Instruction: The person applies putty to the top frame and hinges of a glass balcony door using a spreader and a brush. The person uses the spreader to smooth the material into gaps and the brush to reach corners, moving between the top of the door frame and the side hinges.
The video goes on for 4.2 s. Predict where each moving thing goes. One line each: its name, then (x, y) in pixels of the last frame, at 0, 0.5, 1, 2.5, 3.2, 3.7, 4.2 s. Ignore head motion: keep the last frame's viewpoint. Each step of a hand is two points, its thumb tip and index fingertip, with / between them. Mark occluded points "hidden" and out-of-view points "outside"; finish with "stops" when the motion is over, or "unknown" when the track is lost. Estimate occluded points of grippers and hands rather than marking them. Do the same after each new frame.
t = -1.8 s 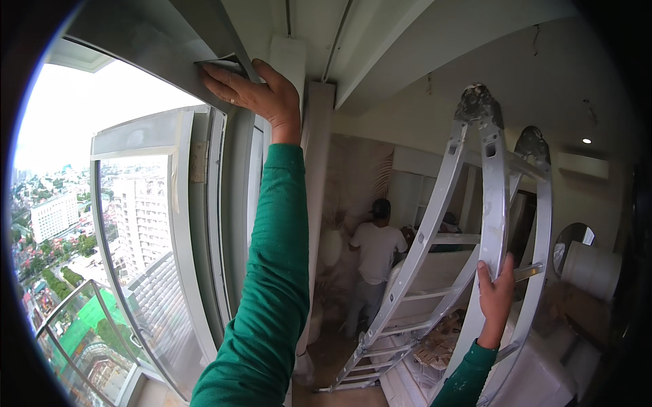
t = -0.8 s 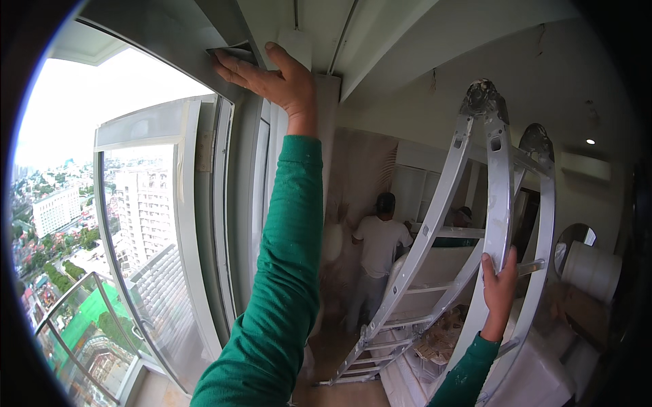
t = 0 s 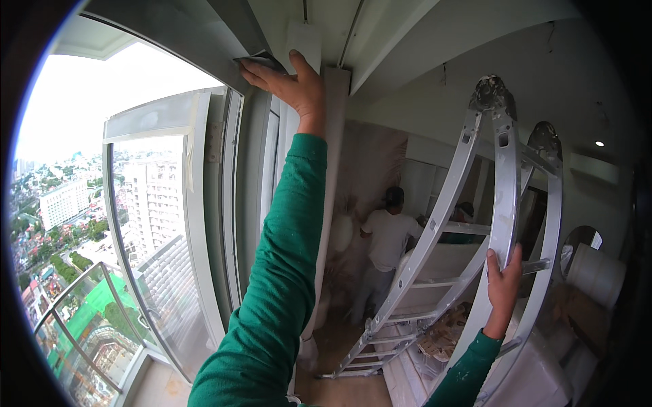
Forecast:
dark flat spreader / folded sanding sheet: (261, 63) (263, 63) (258, 50) (258, 57) (266, 69) (271, 73) (261, 60)

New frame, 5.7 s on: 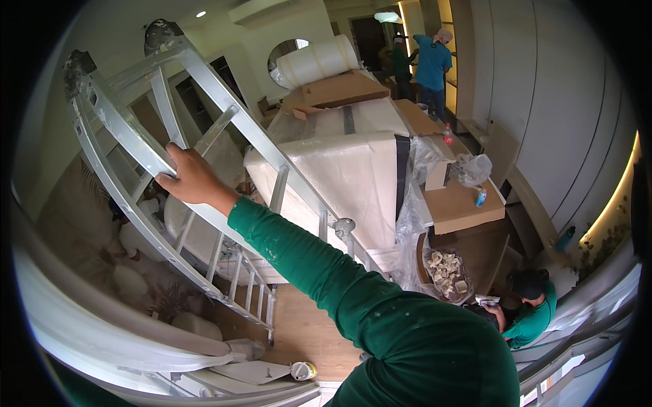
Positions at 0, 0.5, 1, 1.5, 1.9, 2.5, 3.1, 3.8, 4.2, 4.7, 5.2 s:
right hand: (160, 177)/(171, 156) (162, 175)/(171, 154) (163, 170)/(169, 156) (160, 172)/(171, 155) (158, 174)/(166, 154) (160, 175)/(165, 154) (162, 169)/(166, 143) (163, 168)/(167, 144) (164, 166)/(176, 129) (163, 169)/(169, 142) (162, 170)/(165, 148)

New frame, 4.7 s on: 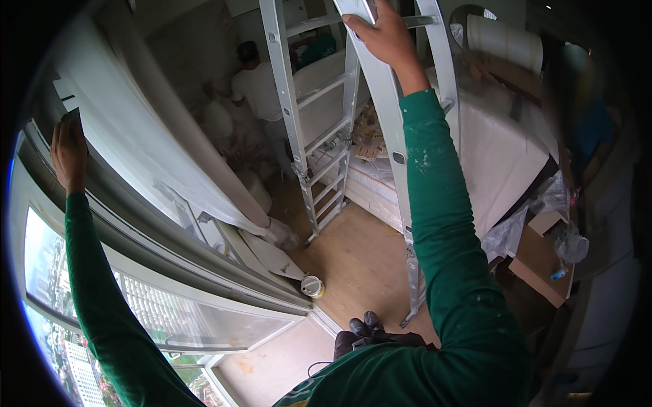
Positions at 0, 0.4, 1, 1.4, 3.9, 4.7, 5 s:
right hand: (349, 15)/outside (348, 15)/(360, 1) (338, 21)/(361, 6) (340, 21)/(360, 9) (285, 293)/(298, 369) outside (329, 2)/outside

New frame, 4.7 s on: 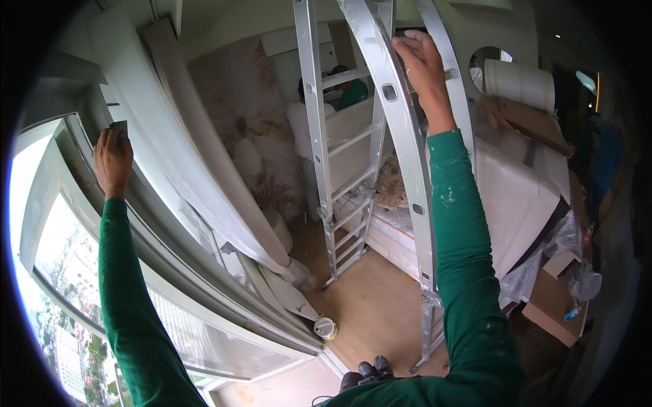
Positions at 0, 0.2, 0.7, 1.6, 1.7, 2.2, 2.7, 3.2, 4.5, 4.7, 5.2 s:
dark flat spreader / folded sanding sheet: (118, 133) (118, 134) (117, 134) (120, 135) (120, 132) (121, 132) (121, 133) (120, 136) (120, 137) (108, 132) (59, 135)
left hand: (118, 135)/(117, 125) (118, 135)/(117, 126) (118, 136)/(116, 128) (122, 138)/(119, 130) (122, 137)/(119, 129) (121, 137)/(119, 129) (122, 138)/(120, 130) (122, 139)/(119, 131) (119, 133)/(112, 116) (100, 127)/(77, 116) unknown
right hand: (395, 40)/(406, 35) (362, 61)/(380, 55) (370, 70)/(386, 60) (377, 70)/(387, 66) (377, 70)/(387, 65) (377, 68)/(387, 63) (375, 70)/(388, 62) (372, 75)/(387, 59) (368, 80)/(382, 62) stops

